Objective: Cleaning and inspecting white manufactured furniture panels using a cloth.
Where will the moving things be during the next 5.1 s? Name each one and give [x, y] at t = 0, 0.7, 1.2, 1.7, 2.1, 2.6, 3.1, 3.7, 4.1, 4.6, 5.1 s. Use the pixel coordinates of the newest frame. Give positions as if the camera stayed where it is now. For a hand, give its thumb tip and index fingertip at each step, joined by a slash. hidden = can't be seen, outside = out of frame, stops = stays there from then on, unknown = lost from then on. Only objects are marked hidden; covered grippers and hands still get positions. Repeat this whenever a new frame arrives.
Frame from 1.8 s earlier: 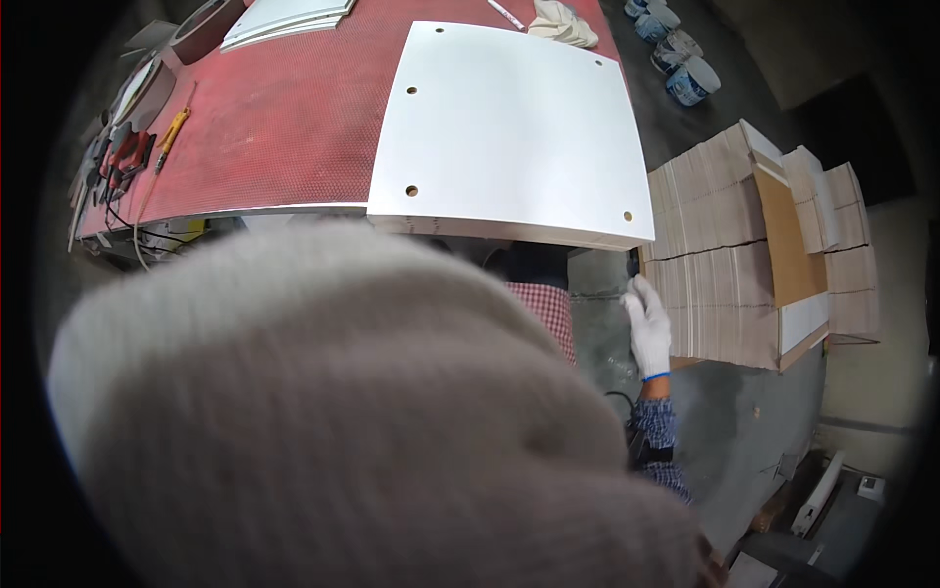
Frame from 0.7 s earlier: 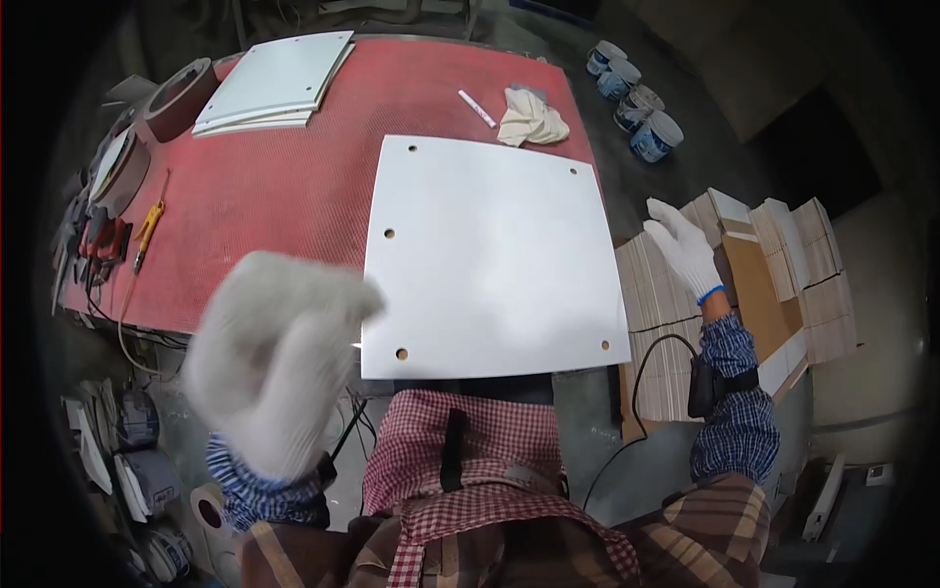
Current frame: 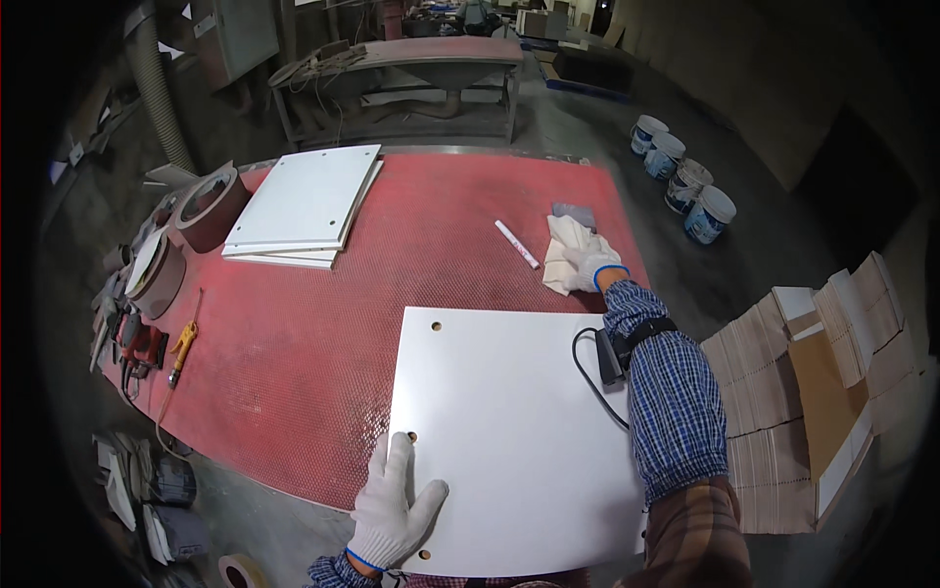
cream cleaning cloth: [567, 253] [670, 371] [575, 484] [531, 464] [508, 338] [392, 523] [544, 493] [672, 492] [583, 457] [470, 319] [620, 316]
left hand: [442, 488]/[399, 433] [441, 473]/[401, 423] [422, 476]/[393, 431] [405, 478]/[391, 439] [410, 492]/[397, 457] [339, 461]/[362, 444] [339, 475]/[347, 449] [417, 474]/[397, 434] [416, 482]/[397, 442] [422, 491]/[402, 447] [414, 486]/[397, 447]
right hand: [571, 280]/[571, 247] [723, 370]/[712, 309] [555, 487]/[567, 439] [533, 474]/[524, 438] [500, 344]/[503, 308] [401, 531]/[385, 495] [530, 490]/[542, 452] [657, 480]/[677, 459] [576, 462]/[582, 425] [469, 313]/[463, 275] [590, 308]/[593, 280]

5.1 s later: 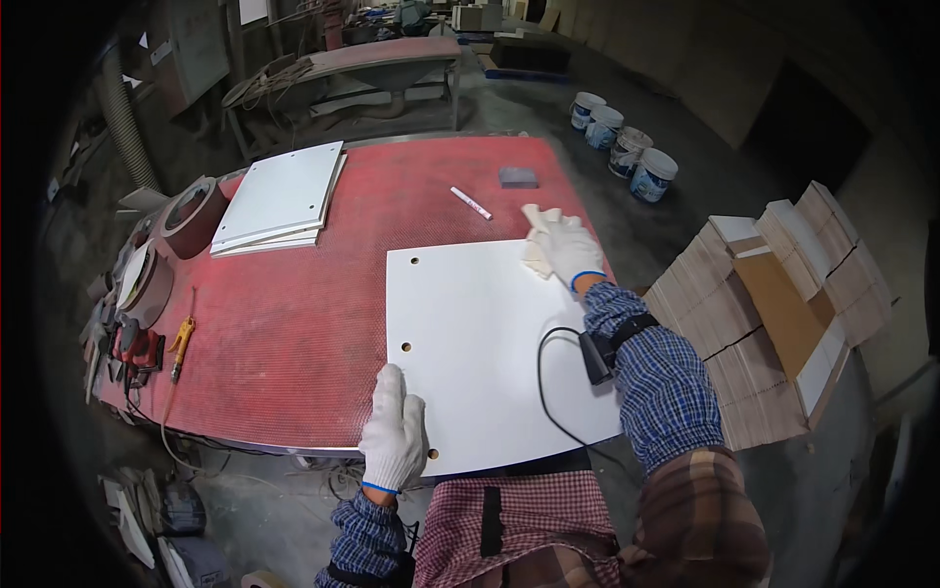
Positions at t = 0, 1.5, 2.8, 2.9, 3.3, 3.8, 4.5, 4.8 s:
cream cleaning cloth: [543, 240] [546, 386] [528, 379] [593, 345] [635, 404] [656, 399] [629, 285] [655, 321]
white grooved furniture panel: [496, 353] [496, 353] [496, 353] [496, 353] [512, 409] [524, 425] [488, 203] [498, 291]
left hand: [404, 408]/[383, 379] [358, 431]/[345, 406] [400, 427]/[371, 402] [399, 426]/[370, 400] [407, 498]/[387, 468] [413, 485]/[425, 461] [379, 294]/[373, 286] [370, 349]/[374, 345]
right hand: [519, 241]/[518, 221] [548, 405]/[542, 378] [530, 403]/[518, 379] [585, 361]/[581, 334] [645, 399]/[644, 373] [653, 414]/[658, 384] [629, 247]/[626, 258] [638, 285]/[635, 299]

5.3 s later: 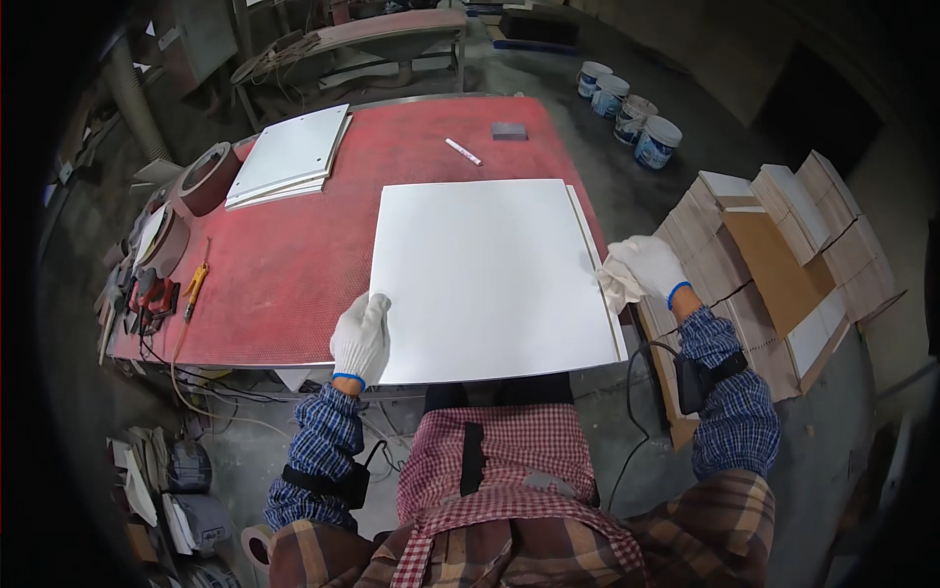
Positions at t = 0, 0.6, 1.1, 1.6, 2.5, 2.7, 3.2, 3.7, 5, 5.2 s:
cream cleaning cloth: [618, 282] [552, 260] [472, 376] [403, 339] [630, 327] [591, 323] [510, 202] [387, 284] [480, 290] [457, 252]
left hand: [381, 296]/[385, 300] [395, 332]/[382, 303] [375, 333]/[365, 307] [429, 389]/[392, 344] [393, 349]/[371, 322] [395, 352]/[372, 322] [400, 365]/[378, 330] [404, 356]/[380, 324] [399, 393]/[367, 334] [394, 330]/[367, 298]
right hand: [612, 254]/[617, 260] [547, 269]/[551, 233] [483, 391]/[474, 350] [400, 365]/[395, 314] [623, 324]/[643, 299] [584, 326]/[603, 292] [495, 195]/[517, 177] [380, 309]/[365, 265] [467, 306]/[464, 259] [448, 255]/[458, 217]

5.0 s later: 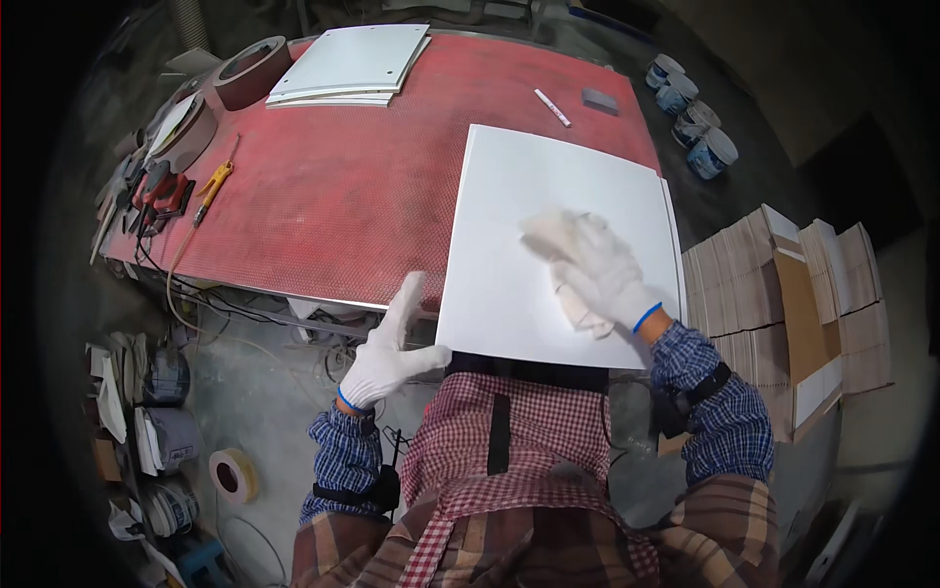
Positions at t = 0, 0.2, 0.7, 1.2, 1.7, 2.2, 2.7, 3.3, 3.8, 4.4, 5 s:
cream cleaning cloth: [567, 265] [541, 215] [580, 164] [655, 270] [648, 211] [650, 293] [465, 305] [660, 374] [582, 418] [643, 398] [648, 274]
white grooved furniture panel: [561, 243] [561, 243] [561, 243] [561, 243] [561, 243] [561, 243] [561, 243] [564, 278] [456, 280] [304, 237] [308, 224]
left hand: [455, 359]/[425, 282] [463, 285]/[433, 241] [455, 278]/[430, 247] [459, 269]/[437, 235] [463, 280]/[434, 242] [445, 267]/[431, 240] [374, 263]/[402, 252] [425, 351]/[417, 321] [440, 368]/[446, 355] [285, 313]/[289, 301] [295, 288]/[318, 315]
right hand: [550, 279]/[556, 226] [532, 216]/[549, 179] [568, 157]/[582, 143] [651, 263]/[675, 245] [642, 204]/[664, 188] [643, 285]/[668, 259] [429, 334]/[439, 277] [659, 370]/[674, 364] [580, 418]/[589, 389] [644, 397]/[658, 368] [642, 262]/[666, 241]

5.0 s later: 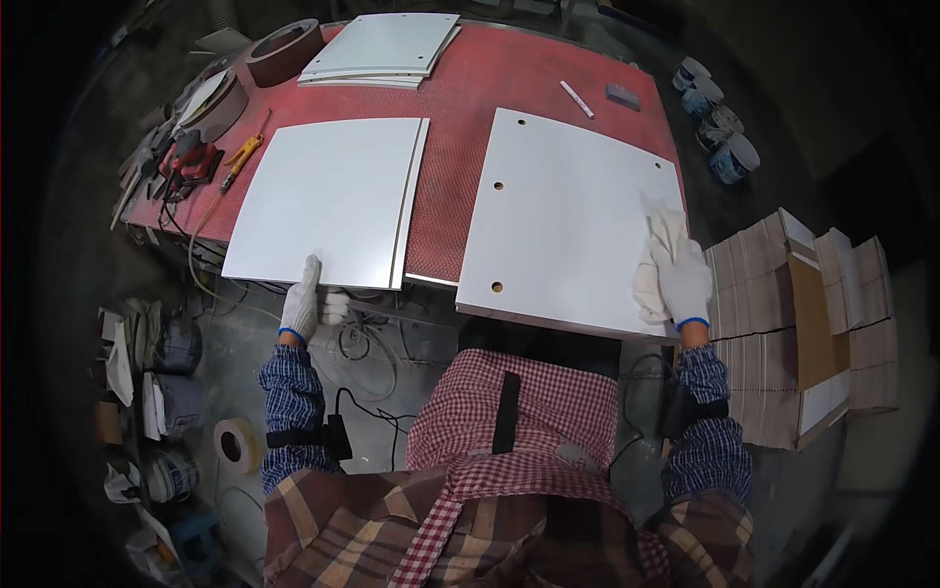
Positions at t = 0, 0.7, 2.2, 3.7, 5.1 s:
cream cleaning cloth: [660, 262] [633, 279] [514, 139] [596, 284] [518, 251]
left hand: [315, 258]/[336, 286] [320, 271]/[333, 297] [488, 253]/[452, 229] [454, 306]/[441, 268] [470, 272]/[447, 248]
right hand: [655, 249]/[679, 232] [619, 270]/[641, 243] [491, 141]/[507, 115] [576, 285]/[603, 251] [502, 264]/[514, 212]

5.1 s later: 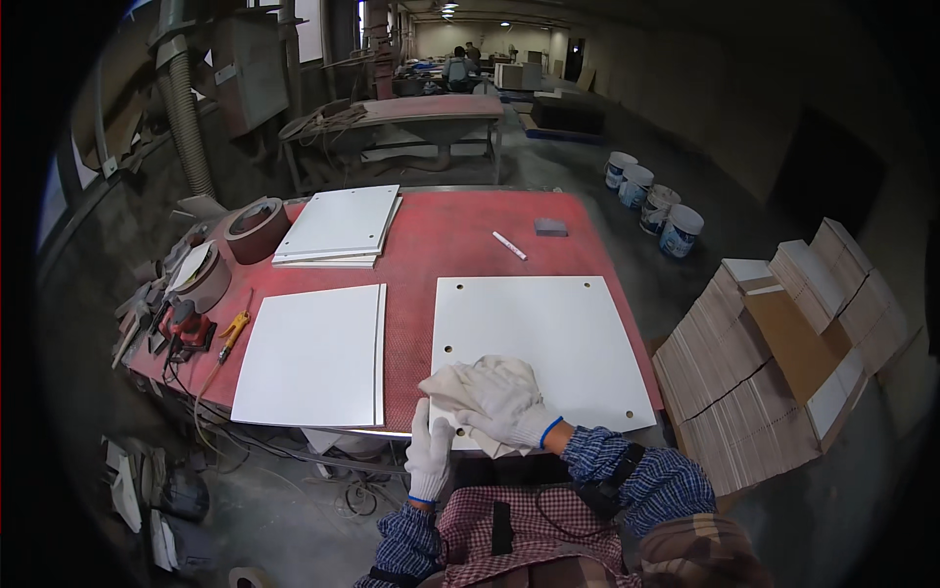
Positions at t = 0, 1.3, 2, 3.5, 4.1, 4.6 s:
cream cleaning cloth: [477, 397] [590, 373] [596, 372] [579, 322] stops
right hand: [465, 411]/[468, 366] [576, 373]/[588, 354] [581, 375]/[596, 345] [563, 316]/[579, 303] stops

